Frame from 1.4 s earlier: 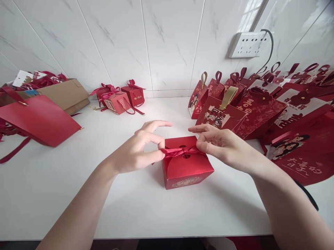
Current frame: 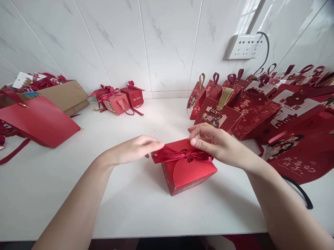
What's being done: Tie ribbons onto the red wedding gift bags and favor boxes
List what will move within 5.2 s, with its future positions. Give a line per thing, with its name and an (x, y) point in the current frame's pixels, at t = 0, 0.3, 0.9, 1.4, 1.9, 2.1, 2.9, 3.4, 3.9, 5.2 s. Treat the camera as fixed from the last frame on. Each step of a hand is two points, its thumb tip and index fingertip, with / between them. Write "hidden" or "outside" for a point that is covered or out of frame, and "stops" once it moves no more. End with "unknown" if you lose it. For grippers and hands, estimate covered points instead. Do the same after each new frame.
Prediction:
red favor box with satin ribbon bow: (187, 167) (187, 170) (185, 173) (186, 177) (178, 193) (174, 193) (182, 222) (181, 221) (184, 218) (181, 236)
left hand: (165, 142)/(157, 158) (164, 155)/(152, 161) (169, 170)/(161, 178) (177, 185)/(164, 195) (150, 164)/(142, 186) (157, 157)/(154, 166) (181, 188)/(181, 190) (183, 185)/(173, 193) (175, 186)/(159, 164) outside
right hand: (190, 141)/(192, 144) (186, 152)/(191, 153) (182, 155)/(179, 164) (166, 162)/(171, 169) (171, 152)/(174, 158) (184, 158)/(191, 166) (201, 209)/(219, 188) (202, 238)/outside outside (192, 194)/(185, 171)

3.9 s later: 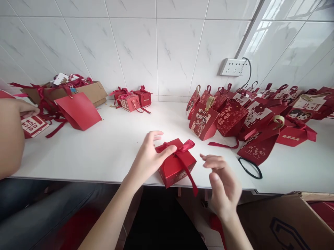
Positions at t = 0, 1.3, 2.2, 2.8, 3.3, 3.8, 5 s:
left hand: (173, 145)/(164, 137) (161, 165)/(164, 165) (158, 151)/(159, 159) (158, 154)/(159, 161) (158, 153)/(157, 157) (159, 153)/(161, 153) (162, 157)/(163, 161)
right hand: (210, 171)/(205, 171) (181, 147)/(178, 138) (182, 141)/(186, 153) (186, 147)/(188, 158) (189, 153)/(189, 159) (188, 156)/(188, 160) (185, 155)/(183, 156)

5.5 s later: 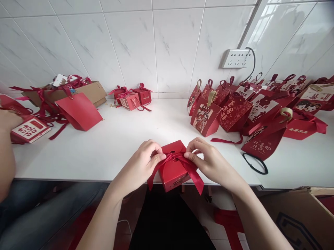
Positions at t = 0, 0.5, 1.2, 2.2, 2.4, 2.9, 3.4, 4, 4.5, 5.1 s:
red favor box with satin ribbon bow: (174, 166) (176, 167) (176, 166) (175, 166) (175, 166) (173, 166) (171, 164) (171, 163) (170, 161) (170, 158)
left hand: (164, 151)/(160, 159) (162, 161)/(165, 163) (158, 158)/(154, 162) (161, 157)/(158, 162) (161, 160)/(160, 164) (159, 155)/(151, 163) (161, 157)/(150, 168) (157, 150)/(155, 148) (154, 150)/(152, 152) (155, 147)/(153, 148)
right hand: (186, 152)/(188, 156) (187, 156)/(183, 159) (184, 157)/(191, 157) (183, 156)/(193, 157) (186, 158)/(189, 158) (181, 154)/(186, 156) (182, 153)/(185, 153) (177, 141)/(177, 140) (182, 142)/(186, 143) (182, 140)/(188, 144)

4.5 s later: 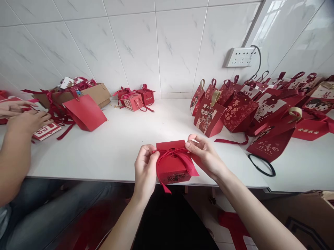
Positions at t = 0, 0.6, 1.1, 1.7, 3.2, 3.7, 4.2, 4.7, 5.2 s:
red favor box with satin ribbon bow: (173, 162) (173, 159) (175, 146) (175, 119) (176, 117) (172, 122) (170, 119) stops
left hand: (157, 151)/(155, 152) (158, 148)/(156, 148) (171, 162)/(159, 128) (174, 127)/(171, 112) (174, 129)/(174, 135) (173, 120)/(162, 108) (171, 120)/(161, 112) stops
right hand: (185, 142)/(189, 143) (185, 141)/(191, 145) (185, 161)/(184, 127) (181, 129)/(185, 107) (180, 127)/(186, 106) (180, 132)/(180, 108) (183, 123)/(185, 126) (177, 129)/(180, 134) (178, 123)/(184, 126)

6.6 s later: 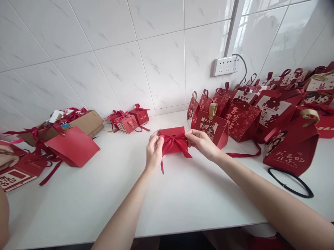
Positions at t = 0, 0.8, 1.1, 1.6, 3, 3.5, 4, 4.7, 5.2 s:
red favor box with satin ribbon bow: (173, 141) (176, 142) (175, 143) (175, 142) (180, 165) hidden outside (222, 167) (225, 172)
left hand: (162, 137)/(165, 143) (167, 140)/(165, 145) (164, 138)/(165, 145) (168, 142)/(164, 142) unknown
right hand: (185, 133)/(188, 141) (185, 132)/(191, 140) (185, 132)/(191, 141) (184, 132)/(189, 139) (194, 198)/(198, 135) unknown

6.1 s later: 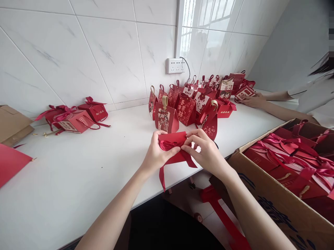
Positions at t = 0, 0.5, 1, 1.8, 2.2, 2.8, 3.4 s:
left hand: (180, 148)/(167, 135) (179, 147)/(167, 135) (180, 149)/(167, 137) (179, 147)/(166, 136) (168, 139)/(161, 133) (167, 140)/(164, 146) (166, 139)/(162, 145)
right hand: (183, 145)/(185, 148) (193, 143)/(191, 145) (182, 138)/(184, 143) (187, 133)/(189, 138) (187, 145)/(187, 141) (195, 138)/(195, 144) (198, 156)/(194, 133)

